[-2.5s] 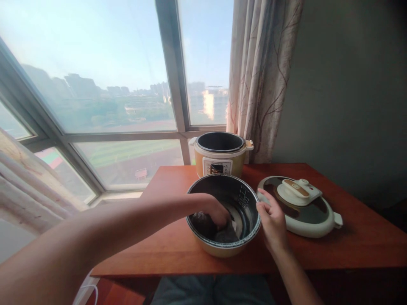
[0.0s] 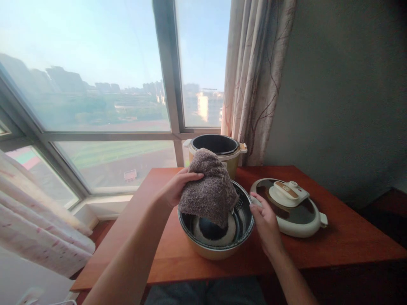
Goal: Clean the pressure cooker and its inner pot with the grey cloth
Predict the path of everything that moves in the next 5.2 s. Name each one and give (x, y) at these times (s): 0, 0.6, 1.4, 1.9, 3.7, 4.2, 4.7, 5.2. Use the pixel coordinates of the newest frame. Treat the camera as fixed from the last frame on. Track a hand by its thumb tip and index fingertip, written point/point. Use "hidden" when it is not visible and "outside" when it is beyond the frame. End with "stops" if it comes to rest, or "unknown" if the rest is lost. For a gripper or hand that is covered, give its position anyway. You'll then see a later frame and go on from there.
grey patterned cloth: (209, 188) (228, 185) (261, 201) hidden (215, 238) stops
black-lined inner pot: (216, 224) (214, 224) (214, 218) (174, 215) (214, 129) (215, 136) (214, 144) (214, 148)
gold and white pressure cooker body: (217, 156) (217, 156) (217, 156) (217, 156) (217, 156) (217, 156) (217, 156) (209, 169)
left hand: (208, 180)/(214, 174) (221, 178)/(226, 174) (193, 200)/(185, 206) (146, 211)/(145, 208) (192, 111)/(186, 111) (195, 127)/(193, 129) (192, 144)/(194, 144) (191, 148)/(193, 147)
right hand: (251, 203)/(251, 193) (228, 202)/(237, 175) (282, 179)/(274, 171) unknown

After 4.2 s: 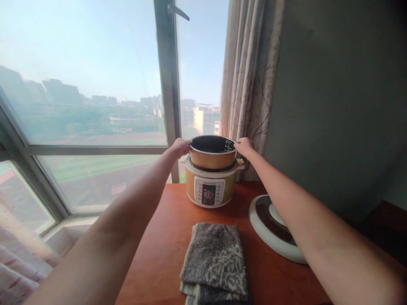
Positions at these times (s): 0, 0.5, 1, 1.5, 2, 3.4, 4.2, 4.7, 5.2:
black-lined inner pot: (213, 152) (212, 160) (213, 164) (214, 170) (214, 172) (214, 172) (214, 172) hidden hidden
gold and white pressure cooker body: (211, 183) (211, 183) (212, 193) (214, 204) (215, 206) (212, 203) (211, 207) stops
white and brown pressure cooker lid: (277, 227) (277, 227) (277, 227) (277, 227) (277, 227) (301, 209) (216, 165) (212, 170) (213, 172)
left hand: (193, 143)/(191, 145) (190, 160)/(192, 159) (189, 164)/(191, 163) (188, 168)/(191, 167) (188, 168)/(190, 165) (191, 215)/(185, 200) stops
right hand: (236, 147)/(235, 149) (233, 160)/(233, 160) (236, 165)/(236, 164) (240, 171)/(240, 170) (239, 169)/(239, 172) (295, 183)/(297, 185) (209, 144)/(215, 140) (205, 151)/(212, 148) (202, 155)/(210, 153)

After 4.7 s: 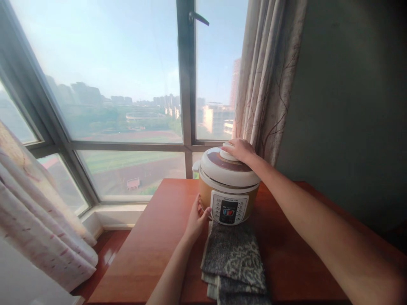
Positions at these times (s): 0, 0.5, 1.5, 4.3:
gold and white pressure cooker body: (228, 201) (228, 201) (228, 198) (290, 209)
white and brown pressure cooker lid: (230, 165) (229, 168) (230, 167) (293, 175)
right hand: (222, 148)/(228, 145) (220, 151)/(226, 150) (266, 150)/(266, 149) unknown

